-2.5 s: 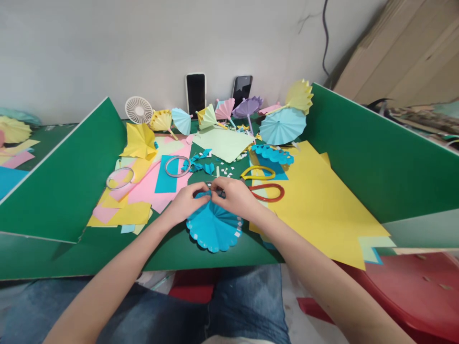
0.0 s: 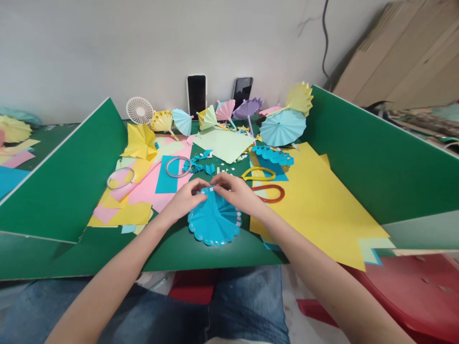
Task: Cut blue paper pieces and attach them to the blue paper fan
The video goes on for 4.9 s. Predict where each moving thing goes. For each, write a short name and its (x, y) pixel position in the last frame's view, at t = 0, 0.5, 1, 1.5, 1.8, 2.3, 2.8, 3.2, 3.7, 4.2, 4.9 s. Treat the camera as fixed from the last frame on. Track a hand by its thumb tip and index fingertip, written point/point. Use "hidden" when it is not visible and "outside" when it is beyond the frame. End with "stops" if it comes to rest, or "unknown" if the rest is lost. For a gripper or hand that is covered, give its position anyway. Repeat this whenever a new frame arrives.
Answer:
right hand: (215, 187)/(212, 187) (213, 188)/(211, 189) (213, 188)/(211, 191) (213, 187)/(213, 190) (212, 190)/(210, 190) (214, 190)/(212, 191) (226, 178)/(228, 184) (216, 184)/(211, 185) (212, 188)/(210, 191) (214, 188)/(211, 191) (218, 186)/(216, 188)

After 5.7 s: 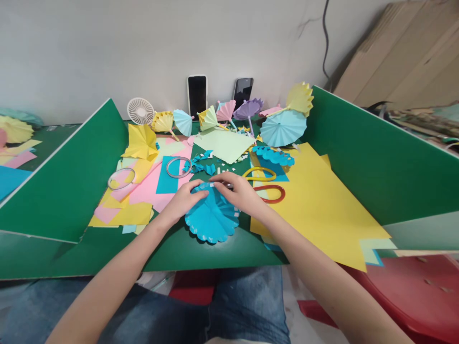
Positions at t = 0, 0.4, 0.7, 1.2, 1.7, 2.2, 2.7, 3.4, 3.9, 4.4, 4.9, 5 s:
right hand: (216, 183)/(209, 182) (213, 186)/(206, 183) (213, 188)/(204, 183) (213, 188)/(206, 181) (213, 191)/(208, 188) (210, 191)/(204, 186) (215, 186)/(210, 186) (215, 187)/(213, 189) (214, 188)/(214, 190) (217, 191)/(215, 192) (218, 188)/(218, 190) (220, 184)/(219, 187)

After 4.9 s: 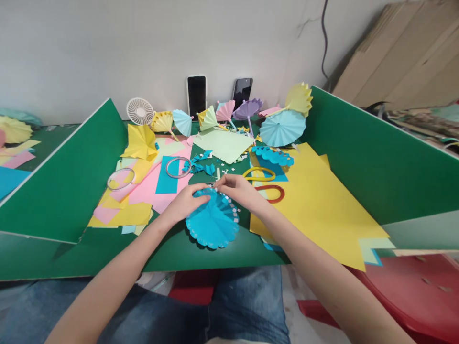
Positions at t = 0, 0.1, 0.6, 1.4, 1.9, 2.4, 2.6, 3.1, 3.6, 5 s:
right hand: (218, 188)/(218, 190) (220, 184)/(218, 187) (225, 178)/(225, 185) (217, 184)/(213, 185) (213, 188)/(211, 192) (215, 188)/(213, 191) (218, 184)/(216, 188) (225, 178)/(227, 185) (225, 183)/(222, 183) (212, 190)/(211, 193)

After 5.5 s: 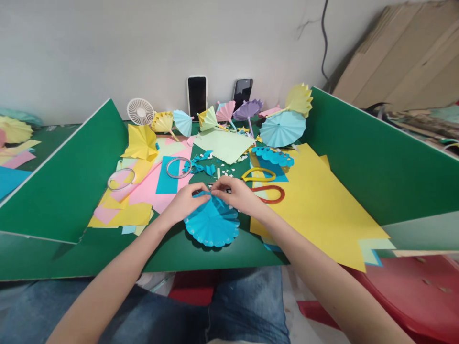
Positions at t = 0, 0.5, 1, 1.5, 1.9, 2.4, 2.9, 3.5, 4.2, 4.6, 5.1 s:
right hand: (213, 191)/(213, 193) (216, 189)/(214, 192) (224, 179)/(225, 186) (222, 178)/(226, 188) (214, 189)/(209, 186) (211, 190)/(209, 192) (210, 192)/(209, 193) (213, 189)/(209, 193) (223, 183)/(219, 186) (213, 187)/(205, 187) (210, 191)/(204, 187)

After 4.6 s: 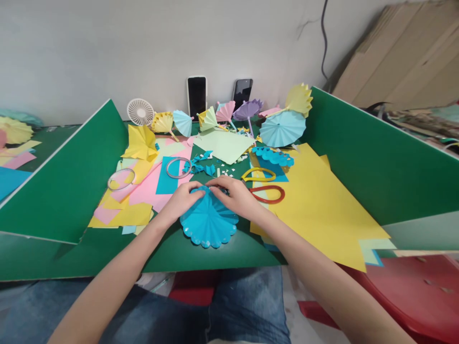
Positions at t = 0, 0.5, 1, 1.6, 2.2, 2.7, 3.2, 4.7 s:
right hand: (213, 187)/(205, 187) (210, 191)/(204, 187) (216, 188)/(214, 187) (212, 191)/(211, 192) stops

